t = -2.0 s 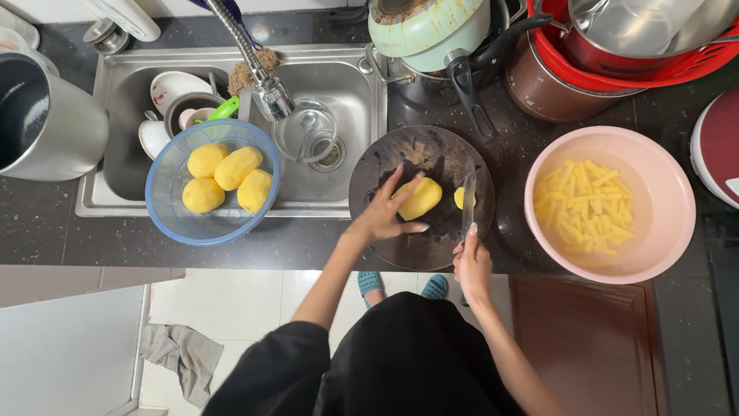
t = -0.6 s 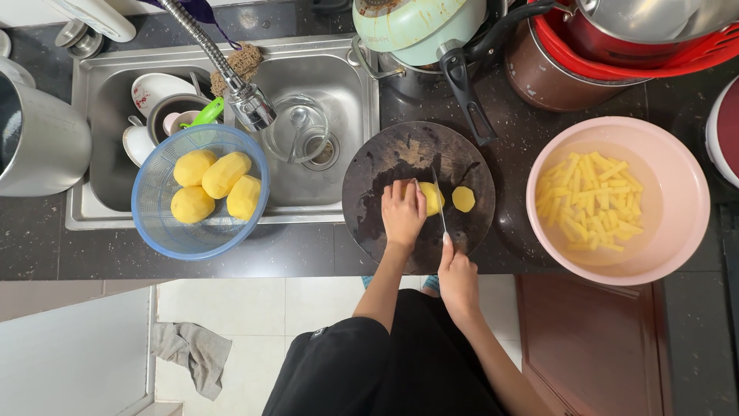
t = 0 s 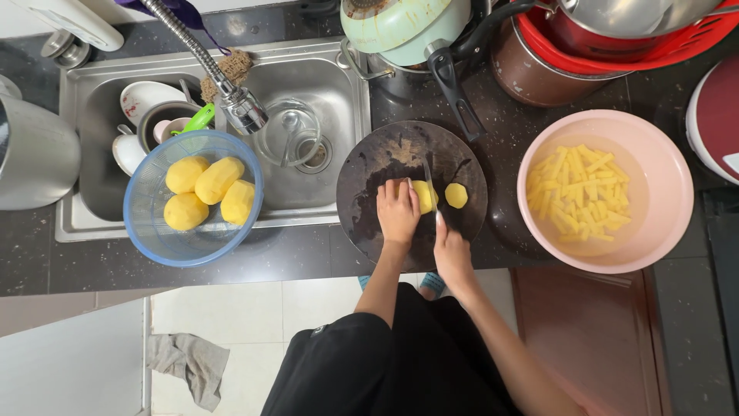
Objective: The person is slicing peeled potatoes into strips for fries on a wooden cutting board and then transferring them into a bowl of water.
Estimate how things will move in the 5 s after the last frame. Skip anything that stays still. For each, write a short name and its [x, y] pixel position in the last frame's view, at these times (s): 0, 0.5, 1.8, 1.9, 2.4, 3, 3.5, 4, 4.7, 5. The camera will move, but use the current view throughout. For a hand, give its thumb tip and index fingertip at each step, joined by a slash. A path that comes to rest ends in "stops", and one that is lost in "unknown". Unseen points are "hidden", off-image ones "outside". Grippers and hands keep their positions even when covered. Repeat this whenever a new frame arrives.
kitchen knife with black handle: [435, 206] [430, 199] [431, 204] [431, 204] [457, 211] [461, 207] [458, 210] [454, 213] stops
peeled potato (main piece): [416, 198] [414, 199] [410, 197] [411, 198] [415, 199] [408, 205] [413, 212] [412, 202] [398, 201] [405, 203]
left hand: [411, 188]/[409, 181] [409, 189]/[406, 180] [411, 184]/[409, 183] [410, 184]/[408, 183] [431, 225]/[417, 173] [419, 225]/[408, 185] [428, 237]/[403, 182] [418, 222]/[415, 187] [411, 208]/[396, 190] [419, 216]/[404, 185]
right hand: [439, 218]/[436, 239] [434, 210]/[430, 227] [434, 216]/[431, 238] [435, 218]/[432, 237] [465, 217]/[455, 251] [472, 213]/[460, 246] [470, 216]/[458, 248] [466, 220]/[457, 250] stops

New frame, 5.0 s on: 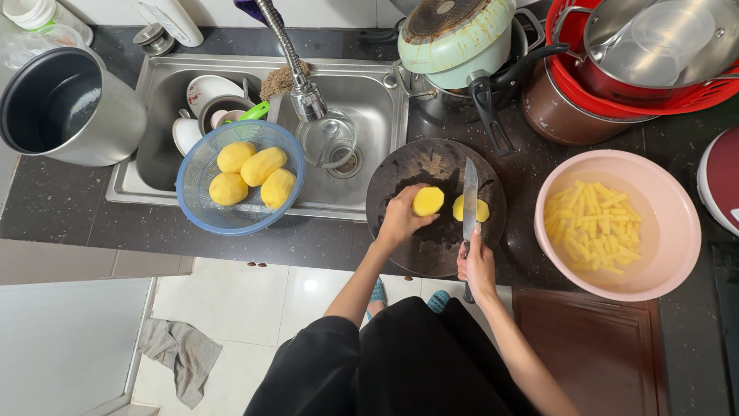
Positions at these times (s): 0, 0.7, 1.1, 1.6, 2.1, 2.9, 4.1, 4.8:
kitchen knife with black handle: [469, 220] [468, 220] [456, 219] [423, 219] [455, 217] [466, 222] [424, 215] [429, 215]
peeled potato (main piece): [426, 202] [421, 202] [415, 198] [415, 205] [414, 212] [417, 197] stops
left hand: [437, 216]/[427, 185] [425, 197]/[410, 188] [401, 190]/[395, 195] [398, 195]/[395, 193] [420, 233]/[398, 195] [428, 215]/[405, 184] [405, 197]/[397, 183] [407, 198]/[395, 183]
right hand: [480, 226]/[466, 255] [478, 226]/[465, 254] [465, 228]/[454, 256] [427, 231]/[421, 255] [459, 229]/[447, 256] [475, 227]/[461, 256] [429, 227]/[423, 251] [432, 227]/[426, 247]

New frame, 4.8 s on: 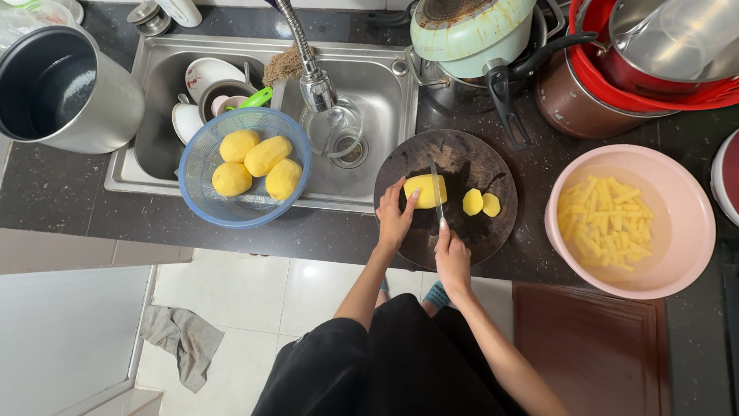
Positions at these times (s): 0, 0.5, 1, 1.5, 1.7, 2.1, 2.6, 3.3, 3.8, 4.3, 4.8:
left hand: [417, 194]/[404, 178] [429, 201]/[412, 215] [421, 186]/[411, 195] [427, 187]/[414, 193] [427, 187]/[414, 193] [427, 187]/[414, 193] stops

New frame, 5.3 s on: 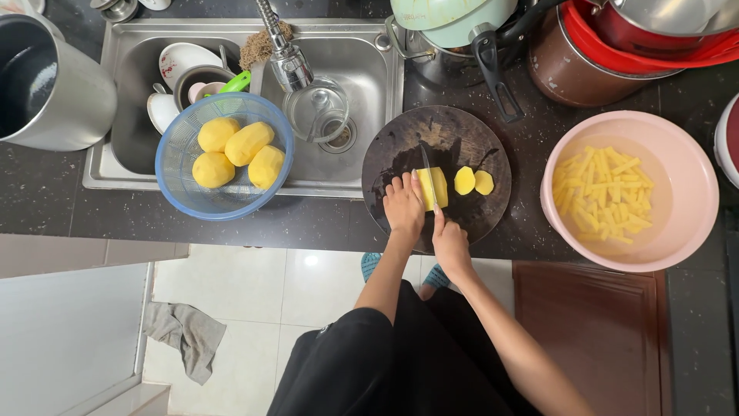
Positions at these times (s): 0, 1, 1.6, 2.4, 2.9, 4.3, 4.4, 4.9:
kitchen knife with black handle: [434, 198] [440, 204] [438, 212] [436, 213] [437, 216] [486, 192] [482, 194] [470, 199]
peeled potato (main piece): [431, 188] [434, 193] [432, 199] [434, 203] [428, 199] [417, 208] [413, 209] [402, 209]
left hand: [416, 178]/[411, 182] [450, 175]/[443, 152] [448, 174]/[442, 152] [449, 179]/[450, 158] [452, 202]/[443, 173] [435, 226]/[409, 174] [429, 228]/[404, 176] [419, 229]/[394, 183]
right hand: [437, 210]/[437, 234] [441, 217]/[435, 238] [441, 229]/[445, 238] [438, 226]/[447, 230] [437, 231]/[453, 237] [484, 211]/[480, 222] [481, 213]/[476, 225] [469, 218]/[465, 232]

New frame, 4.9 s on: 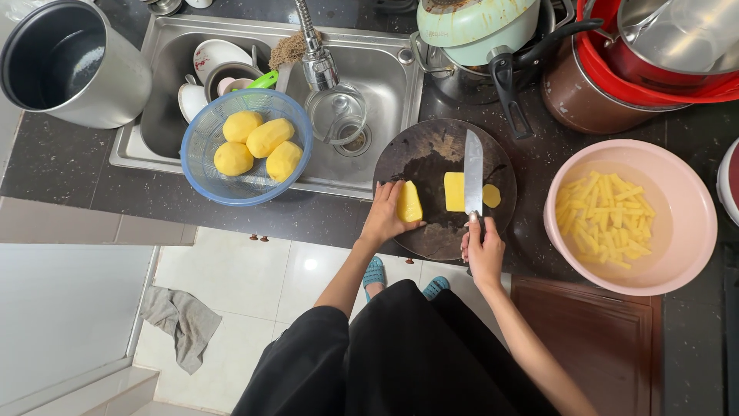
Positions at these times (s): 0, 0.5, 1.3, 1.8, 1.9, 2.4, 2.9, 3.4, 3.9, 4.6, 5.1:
kitchen knife with black handle: [473, 199] [491, 201] [503, 202] [506, 201] [504, 201] [495, 199] [492, 198] [488, 201] [453, 206] [449, 212] [454, 213]
peeled potato (main piece): [408, 202] [425, 181] [416, 176] [414, 171] [414, 171] [414, 171] [414, 171] [414, 171] [416, 174] [417, 187] [398, 184]
peeled potato half: [456, 192] [456, 192] [456, 192] [454, 184] [450, 174] [459, 147] [457, 143] [447, 150] stops
left hand: [422, 226]/[401, 180] [409, 170]/[430, 171] [437, 166]/[426, 150] [456, 209]/[447, 162] [459, 198]/[444, 152] [470, 167]/[447, 123] [464, 167]/[449, 119] [445, 178]/[442, 127] [426, 204]/[412, 149] [430, 210]/[412, 163] [420, 184]/[383, 167]
right hand: [471, 216]/[467, 231] [490, 216]/[478, 229] [500, 215]/[486, 228] [502, 216]/[488, 228] [501, 216]/[488, 228] [494, 215]/[480, 228] [491, 214]/[477, 226] [486, 216]/[473, 228] [455, 220]/[446, 239] [451, 225]/[441, 248] [454, 226]/[444, 248]

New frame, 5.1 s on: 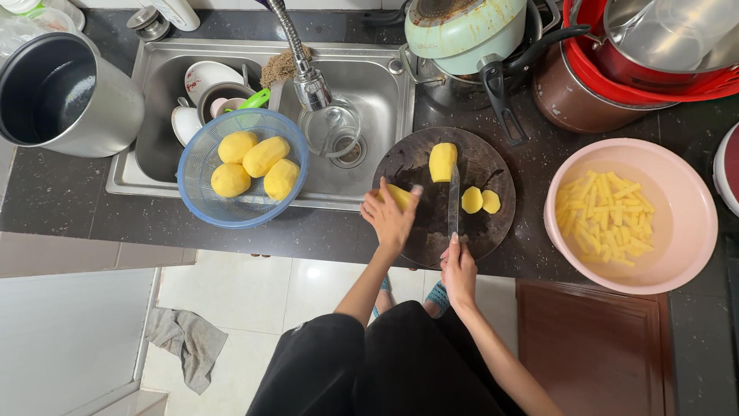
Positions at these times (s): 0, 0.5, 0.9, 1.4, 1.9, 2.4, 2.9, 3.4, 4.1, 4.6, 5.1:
kitchen knife with black handle: [454, 223] [454, 222] [452, 222] [451, 223] [452, 218] [427, 219] stops
peeled potato (main piece): [396, 198] [398, 202] [406, 201] [407, 201] [409, 187] stops
left hand: [418, 195]/[380, 180] [406, 218]/[393, 182] [422, 211]/[397, 187] [396, 212]/[388, 182] [426, 200]/[390, 165] [400, 201]/[392, 183] [408, 201]/[396, 182] stops
right hand: [455, 236]/[446, 258] [456, 235]/[446, 257] [454, 236]/[445, 258] [453, 237]/[446, 260] [460, 235]/[454, 256] [429, 233]/[431, 243] stops

